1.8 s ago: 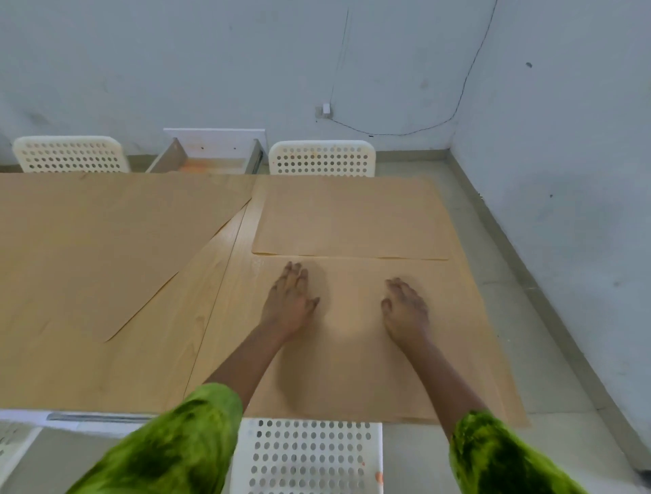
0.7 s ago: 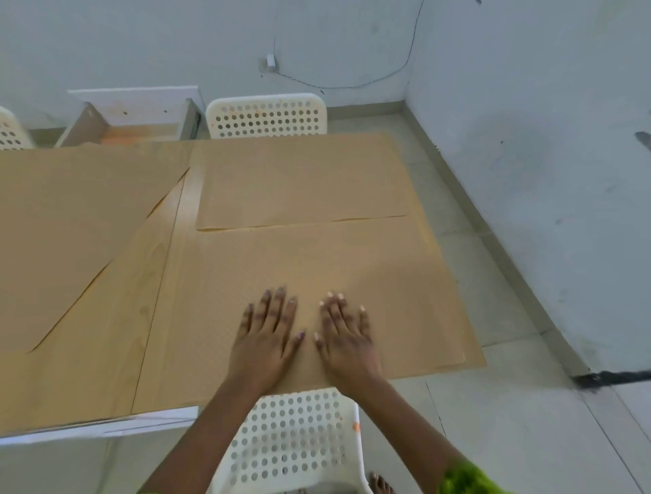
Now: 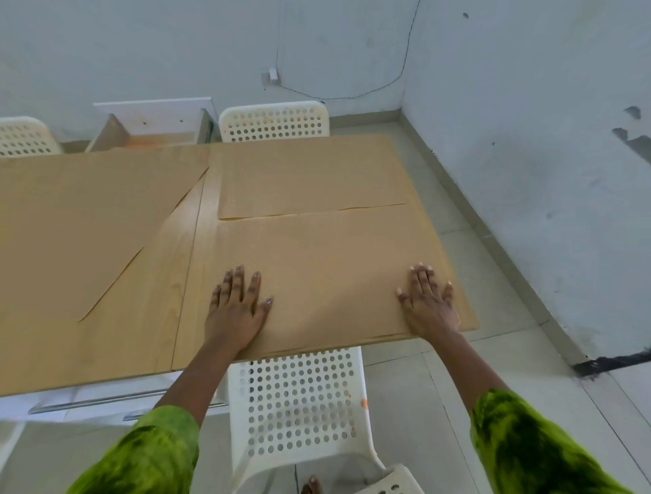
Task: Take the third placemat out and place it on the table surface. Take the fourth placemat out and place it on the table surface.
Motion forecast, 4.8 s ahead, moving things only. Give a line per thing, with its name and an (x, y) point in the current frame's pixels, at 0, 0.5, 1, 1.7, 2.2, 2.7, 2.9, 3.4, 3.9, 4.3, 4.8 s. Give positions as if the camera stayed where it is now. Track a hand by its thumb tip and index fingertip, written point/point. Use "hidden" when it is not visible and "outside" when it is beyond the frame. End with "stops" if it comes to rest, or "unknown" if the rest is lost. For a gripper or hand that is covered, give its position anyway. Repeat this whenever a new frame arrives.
tan placemat: (76, 224) (76, 224) (76, 224) (84, 223) (81, 217) (88, 214) (43, 216) outside outside outside outside
left hand: (269, 297)/(251, 268) (199, 323)/(206, 311) outside outside outside/(6, 280) outside outside outside outside outside outside
right hand: (402, 288)/(415, 266) (335, 317)/(318, 303) (135, 357)/(103, 360) (37, 311)/(43, 277) (37, 276)/(31, 257) (75, 219)/(85, 213) (101, 187)/(122, 174) outside outside outside outside

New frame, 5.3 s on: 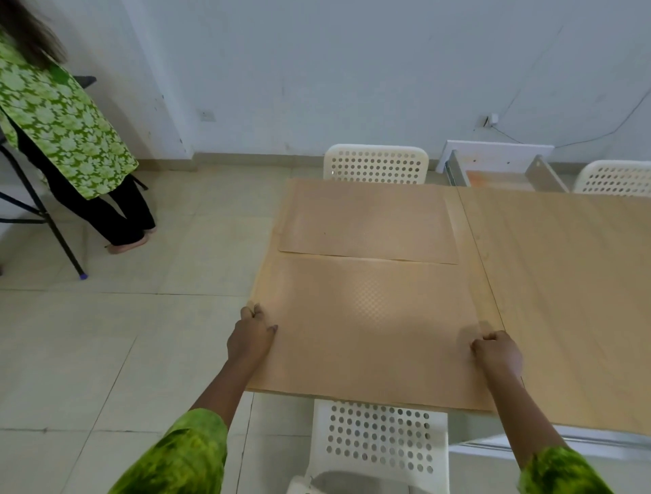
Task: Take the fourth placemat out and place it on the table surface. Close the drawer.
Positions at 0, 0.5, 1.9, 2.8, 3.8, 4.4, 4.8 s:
left hand: (274, 322)/(257, 306) (278, 319)/(261, 302) (359, 294)/(349, 272) (354, 346)/(342, 327) (266, 311)/(269, 302) (126, 273)/(142, 270) (153, 186)/(165, 186)
right hand: (478, 345)/(482, 342) (481, 347)/(485, 342) (360, 290)/(363, 271) (367, 355)/(375, 337) (361, 332)/(354, 317) (213, 290)/(200, 283) (227, 210)/(217, 201)

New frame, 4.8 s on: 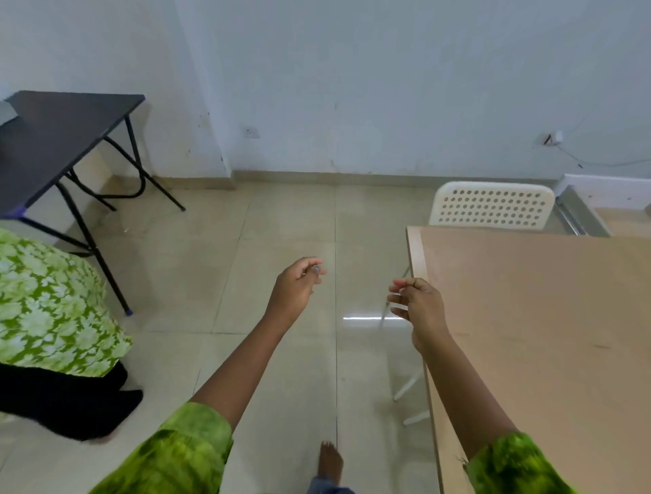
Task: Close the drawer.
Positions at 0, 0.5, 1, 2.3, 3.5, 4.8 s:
white drawer: (612, 211) (612, 211) (612, 211) (612, 211) (634, 219) outside
left hand: (315, 266)/(323, 262) (335, 160)/(343, 160) (382, 104)/(390, 106) (556, 80)/(562, 84) outside/(650, 179) outside
right hand: (404, 294)/(394, 284) (399, 189)/(393, 178) (429, 143)/(424, 132) (568, 117)/(571, 109) (593, 166)/(592, 170) (644, 230)/(642, 245)

